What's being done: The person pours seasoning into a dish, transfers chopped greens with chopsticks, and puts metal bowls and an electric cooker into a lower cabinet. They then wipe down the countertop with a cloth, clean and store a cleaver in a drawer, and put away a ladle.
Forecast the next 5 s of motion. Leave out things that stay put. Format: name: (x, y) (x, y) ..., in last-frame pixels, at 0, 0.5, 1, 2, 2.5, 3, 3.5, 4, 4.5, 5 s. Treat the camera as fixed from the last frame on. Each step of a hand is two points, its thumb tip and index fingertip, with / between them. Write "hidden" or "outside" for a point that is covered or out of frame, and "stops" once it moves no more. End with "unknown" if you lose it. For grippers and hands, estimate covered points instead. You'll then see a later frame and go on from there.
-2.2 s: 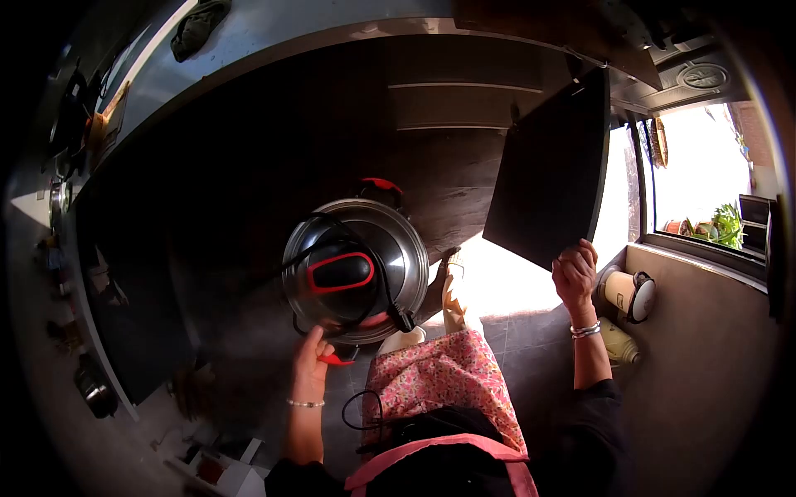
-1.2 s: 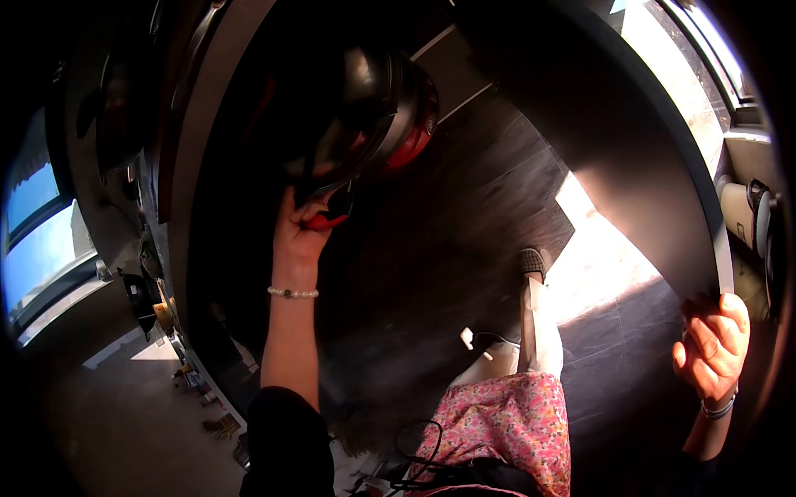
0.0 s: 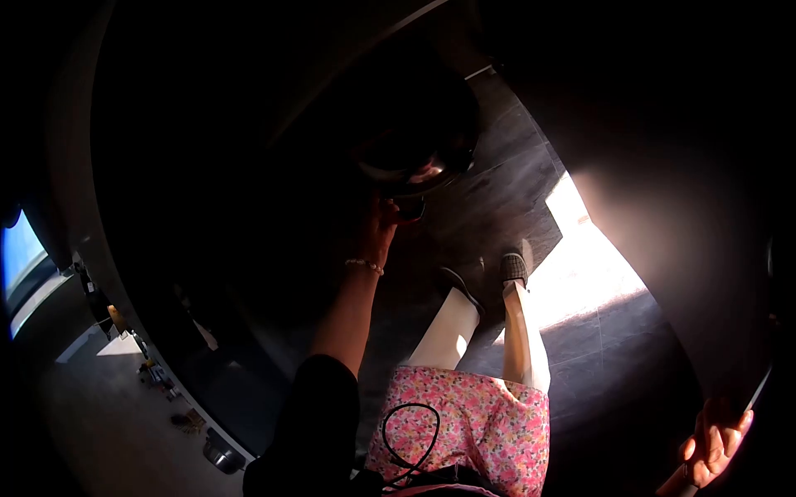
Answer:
red electric cooker pot: (413, 130) (404, 100) (405, 94) (405, 78) (409, 87) (412, 103) (424, 173) (386, 288) (347, 328) (334, 370)
steel and glass lid with red handle: (404, 130) (390, 91) (391, 85) (384, 70) (387, 78) (399, 94) (413, 178) (376, 297) (340, 341) (336, 383)
black power cord: hidden hidden hidden hidden hidden hidden (464, 198) (399, 317) (330, 324) (314, 374)
dark gray cabinet door: (665, 211) (663, 209) (655, 208) (659, 214) (651, 213) (655, 209) (634, 197) (594, 200) (328, 138) (262, 167)
dark gray cabinet door: (196, 269) (196, 269) (196, 269) (196, 269) (196, 269) (196, 269) (196, 269) (196, 269) (196, 269) (182, 263)
left hand: (376, 195)/(382, 189) (377, 140)/(381, 134) (386, 137)/(383, 124) (382, 109)/(376, 89) (403, 126)/(398, 106) (415, 142)/(408, 125) (393, 238)/(393, 244) (361, 345)/(363, 350) (340, 392)/(342, 395) (350, 426)/(354, 433)
right hand: (694, 442)/(711, 421) (671, 450)/(688, 440) (666, 443)/(681, 431) (657, 455)/(669, 439) (663, 452)/(673, 433) (668, 461)/(678, 440) (663, 470)/(670, 448) (517, 492)/(532, 481) (240, 319)/(205, 305) (166, 241)/(170, 227)

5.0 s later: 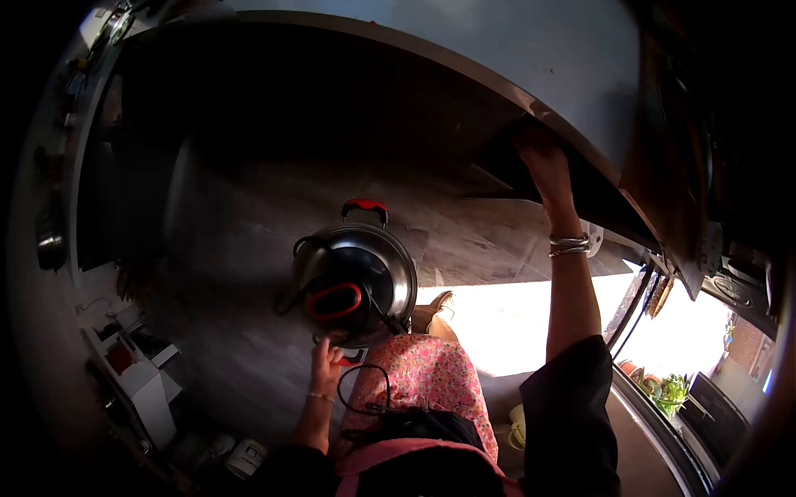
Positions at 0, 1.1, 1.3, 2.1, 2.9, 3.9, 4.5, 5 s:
red electric cooker pot: (357, 281) (322, 324) (322, 324) (396, 221) (416, 157) (438, 162) (415, 187) (390, 206)
steel and glass lid with red handle: (346, 291) (316, 334) (320, 333) (396, 224) (431, 145) (453, 142) (428, 170) (400, 192)
black power cord: (326, 267) (292, 334) (293, 343) (345, 214) (386, 168) (330, 222) (328, 242) (347, 218)
dark gray cabinet door: (454, 124) (282, 152) (248, 173) (185, 314) stops
left hand: (325, 337)/(325, 344) (316, 375)/(323, 374) (322, 374)/(327, 369) (365, 258)/(359, 267) (393, 160)/(388, 169) (388, 159)/(387, 171) (380, 201)/(382, 208) (355, 210)/(371, 216)
right hand: (516, 142)/(516, 136) (303, 253)/(326, 243) (255, 246)/(274, 235) (445, 195)/(447, 193) (489, 143)/(485, 137) (526, 138)/(519, 132) (498, 161)/(501, 148) (419, 192)/(420, 161)

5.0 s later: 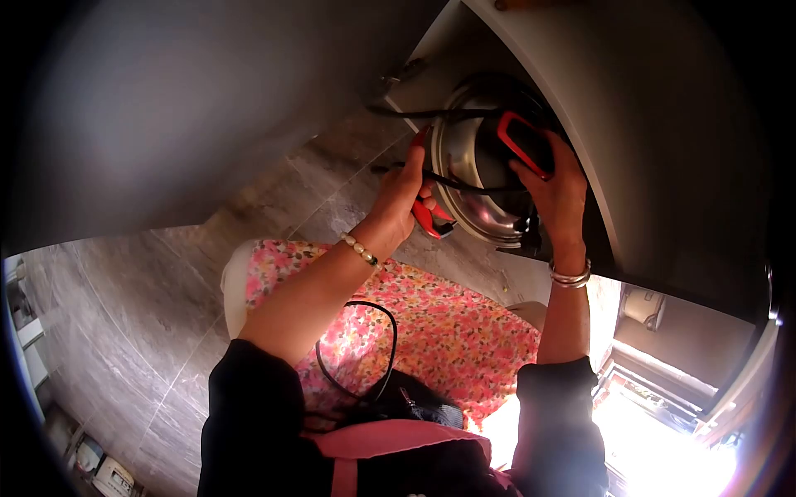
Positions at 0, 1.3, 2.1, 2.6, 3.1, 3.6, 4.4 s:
red electric cooker pot: (470, 168) (506, 146) (521, 158) (520, 159) (478, 184) (512, 170) (504, 102)
steel and glass lid with red handle: (500, 155) (616, 268) (640, 84) (639, 85) (597, 154) (521, 158) (513, 95)
black power cord: (448, 137) (638, 46) (660, 41) (610, 79) stops
left hand: (421, 149)/(434, 168) (436, 195)/(431, 151) (433, 182)/(430, 153) (430, 179)/(428, 150) (432, 174)/(431, 143) (442, 169)/(441, 155) (492, 57)/(490, 60)
right hand: (523, 168)/(550, 133) (640, 271)/(623, 242) (661, 135)/(644, 117) (698, 133)/(672, 129) (674, 227)/(663, 212) (572, 213)/(554, 211) (520, 250)/(518, 240)

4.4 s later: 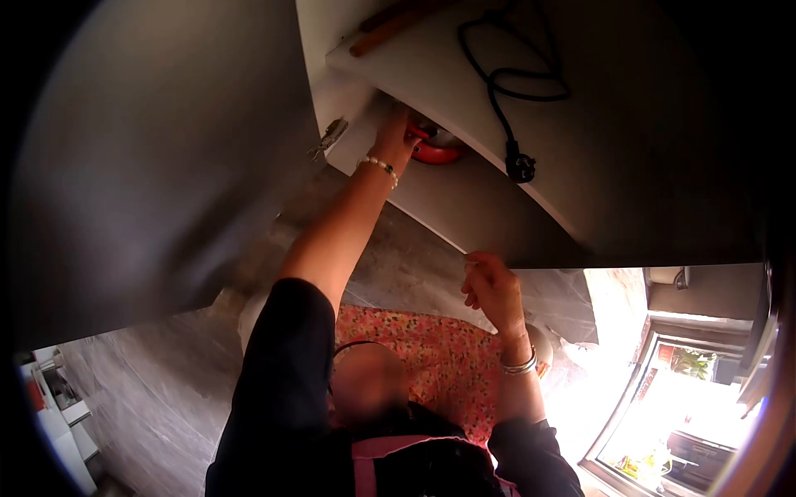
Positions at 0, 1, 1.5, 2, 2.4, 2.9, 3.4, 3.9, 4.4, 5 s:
dark gray cabinet door: (168, 168) (168, 168) (168, 168) (344, 170) (474, 168) (488, 162) (412, 95) (412, 95) (412, 95) hidden
left hand: (405, 104)/(408, 105) (393, 133)/(421, 131) (110, 115)/(110, 96) (385, 213)/(343, 232) (582, 141)/(583, 154) (582, 131)/(577, 132) (196, 427)/(203, 433) (134, 411)/(137, 415) (114, 373)/(120, 375) unknown
right hand: (473, 272)/(471, 263) (388, 262)/(401, 263) (448, 300)/(451, 310) (482, 374)/(469, 389) (597, 201)/(580, 195) (587, 156)/(582, 144) (560, 340)/(562, 348) (289, 111)/(293, 128) unknown

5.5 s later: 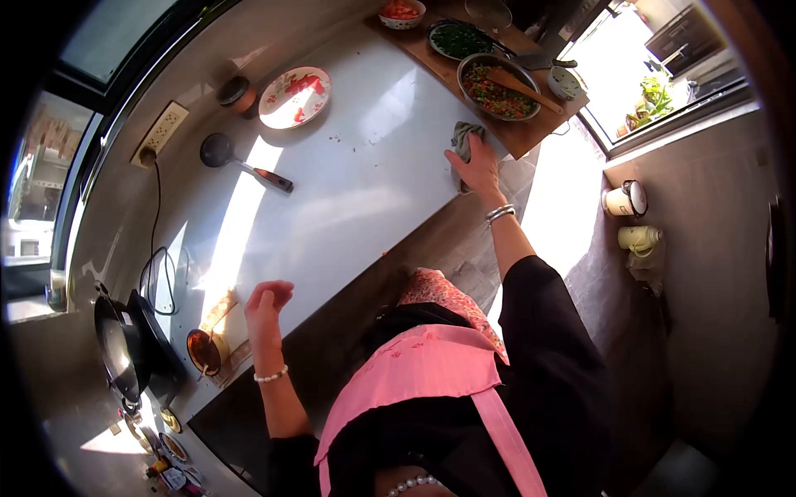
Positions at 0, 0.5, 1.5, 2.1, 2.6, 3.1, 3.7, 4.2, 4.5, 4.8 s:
gray-green cloth: (468, 147) (391, 121) (409, 119) stops
wire skimmer with steel handle: (491, 19) (491, 19) (495, 18) outside outside (380, 23) (356, 43) (343, 95) (415, 72) (487, 72)
pair of dark chopsticks: (485, 37) (485, 37) (485, 37) (485, 37) (485, 37) (478, 38) (525, 40) (523, 82) (508, 67) (400, 103)
wooden spatula: (520, 88) (520, 88) (520, 88) (520, 88) (520, 88) (520, 88) (520, 88) (517, 84) (507, 76) (399, 113)
left hand: (270, 292)/(281, 285) (321, 168)/(334, 165) (330, 177)/(340, 176) (338, 170)/(349, 167) (416, 67)/(425, 62) (374, 134)/(379, 126) (350, 179)/(356, 168) (337, 240)/(342, 231) (389, 209)/(386, 201) (431, 153)/(430, 135)
right hand: (456, 155)/(471, 136) (398, 127)/(394, 108) (500, 32)/(498, 35) outside (417, 31)/(409, 28) (497, 54)/(501, 56) (555, 83)/(550, 82) (553, 111)/(557, 102) (523, 113)/(530, 115) (447, 168)/(453, 168)

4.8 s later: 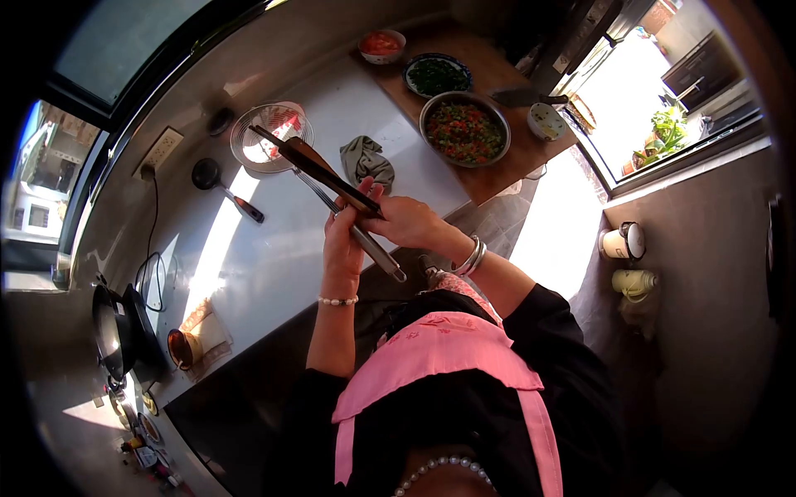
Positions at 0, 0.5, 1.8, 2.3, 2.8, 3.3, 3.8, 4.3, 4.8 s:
gray-green cloth: (367, 164) (367, 164) (367, 164) (367, 164) (367, 164) (367, 164) (382, 184) (346, 186) (345, 143)
wire skimmer with steel handle: (298, 174) (585, 4) (355, 154) (322, 177) (306, 204) stops
pair of dark chopsticks: (313, 168) (383, 121) (311, 216) (322, 220) (291, 214) stops
wooden spatula: (323, 171) (378, 142) (321, 221) (333, 221) (305, 195) stops
cleaver with dark handle: (522, 98) (522, 98) (521, 85) (446, 71) (335, 180) (314, 171) (275, 213) (337, 209) (337, 213)
left hand: (355, 209)/(357, 190) (403, 176)/(396, 162) (336, 245)/(329, 239) (327, 232)/(320, 231) (315, 237)/(307, 240) (359, 167)/(362, 168) (276, 209)/(287, 204) (374, 224)/(359, 218) (380, 239)/(364, 220)
right hand: (366, 224)/(382, 221) (420, 208)/(434, 211) (554, 97)/(543, 82) (474, 114)/(472, 98) (371, 178)/(367, 167) (365, 178)/(364, 165) (389, 195)/(369, 173) (371, 192)/(346, 178) (341, 116)/(328, 124)

